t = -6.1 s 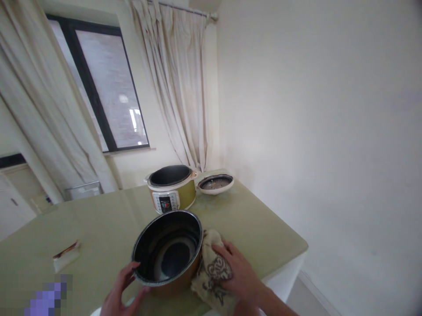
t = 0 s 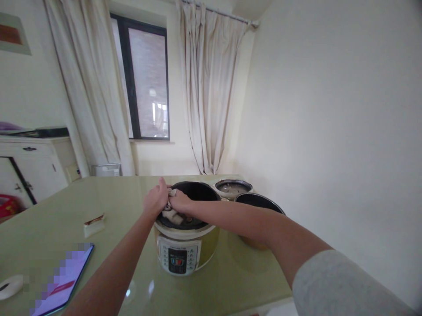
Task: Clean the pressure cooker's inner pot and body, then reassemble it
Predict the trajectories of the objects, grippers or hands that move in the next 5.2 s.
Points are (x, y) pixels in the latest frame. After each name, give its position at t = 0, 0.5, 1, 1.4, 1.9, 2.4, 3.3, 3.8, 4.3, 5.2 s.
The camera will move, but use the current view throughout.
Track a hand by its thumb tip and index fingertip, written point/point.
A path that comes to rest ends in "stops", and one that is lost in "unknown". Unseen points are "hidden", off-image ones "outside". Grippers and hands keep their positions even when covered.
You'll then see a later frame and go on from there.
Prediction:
beige patterned cloth: (173, 209) (195, 190) (197, 214) (193, 209) (192, 207) (190, 192) (204, 193) (192, 188) (184, 180) (190, 185)
left hand: (164, 178)/(170, 187) (164, 179)/(170, 188) (163, 180)/(170, 189) (174, 181)/(173, 189) (188, 209)/(186, 204) (196, 169)/(187, 168) (200, 188)/(195, 184) (195, 156)/(184, 163) (171, 146)/(166, 150) (162, 151)/(157, 155)
right hand: (167, 198)/(167, 198) (184, 201)/(184, 205) (192, 217)/(193, 210) (190, 205)/(192, 195) (192, 232)/(194, 226) (210, 175)/(205, 173) (206, 161)/(204, 163) (211, 172)/(209, 170) (215, 144)/(212, 138) (229, 159)/(228, 161)

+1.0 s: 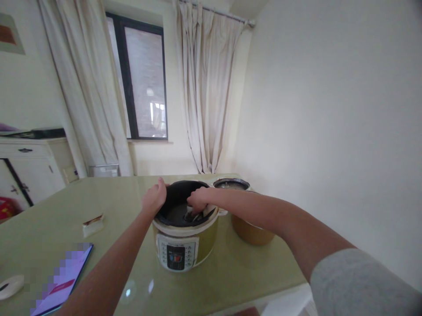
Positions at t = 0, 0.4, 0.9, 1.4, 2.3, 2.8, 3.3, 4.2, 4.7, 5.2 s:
beige patterned cloth: (195, 212) (191, 207) (190, 205) (187, 190) (201, 191) (189, 186) (182, 179) (188, 184) (187, 180) (188, 180)
left hand: (161, 179)/(168, 188) (172, 180)/(171, 188) (186, 208)/(184, 202) (193, 168)/(184, 167) (197, 186)/(193, 183) (191, 155)/(181, 162) (169, 146)/(163, 150) (160, 150)/(154, 155) (157, 144)/(152, 151) (155, 144)/(157, 150)
right hand: (190, 215)/(191, 208) (188, 204)/(190, 193) (190, 229)/(191, 223) (207, 174)/(202, 172) (203, 160)/(201, 162) (208, 170)/(206, 168) (212, 143)/(208, 138) (226, 158)/(224, 159) (225, 149)/(222, 153) (223, 151)/(221, 155)

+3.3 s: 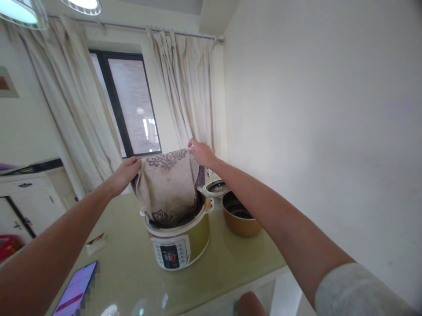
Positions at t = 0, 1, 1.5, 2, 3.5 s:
beige patterned cloth: (168, 186) (175, 190) (173, 187) (174, 187) (172, 178)
left hand: (151, 160)/(149, 164) (146, 165)/(142, 169) (142, 159)/(140, 166) (141, 161)/(143, 165) (136, 155)/(132, 160)
right hand: (191, 151)/(188, 147) (206, 162)/(206, 163) (204, 155)/(203, 158) (203, 156)/(202, 160) (202, 146)/(205, 147)

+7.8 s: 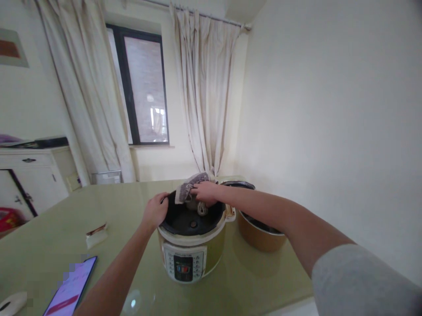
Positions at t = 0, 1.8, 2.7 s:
beige patterned cloth: (195, 191) (206, 202) (183, 214)
right hand: (203, 204)/(199, 202) (214, 209)/(211, 207) (169, 211)/(167, 215)

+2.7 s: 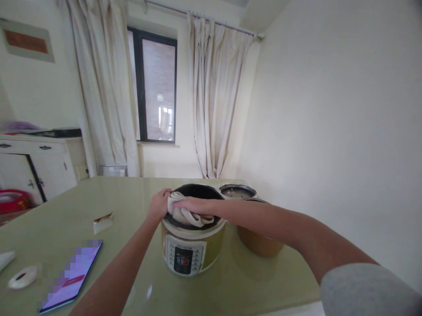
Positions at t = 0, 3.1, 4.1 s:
beige patterned cloth: (186, 211) (197, 208) (213, 224)
left hand: (167, 192)/(173, 191) (194, 185)/(196, 190) (218, 234)/(209, 216)
right hand: (173, 206)/(171, 210) (204, 210)/(203, 202) (200, 258)/(223, 229)

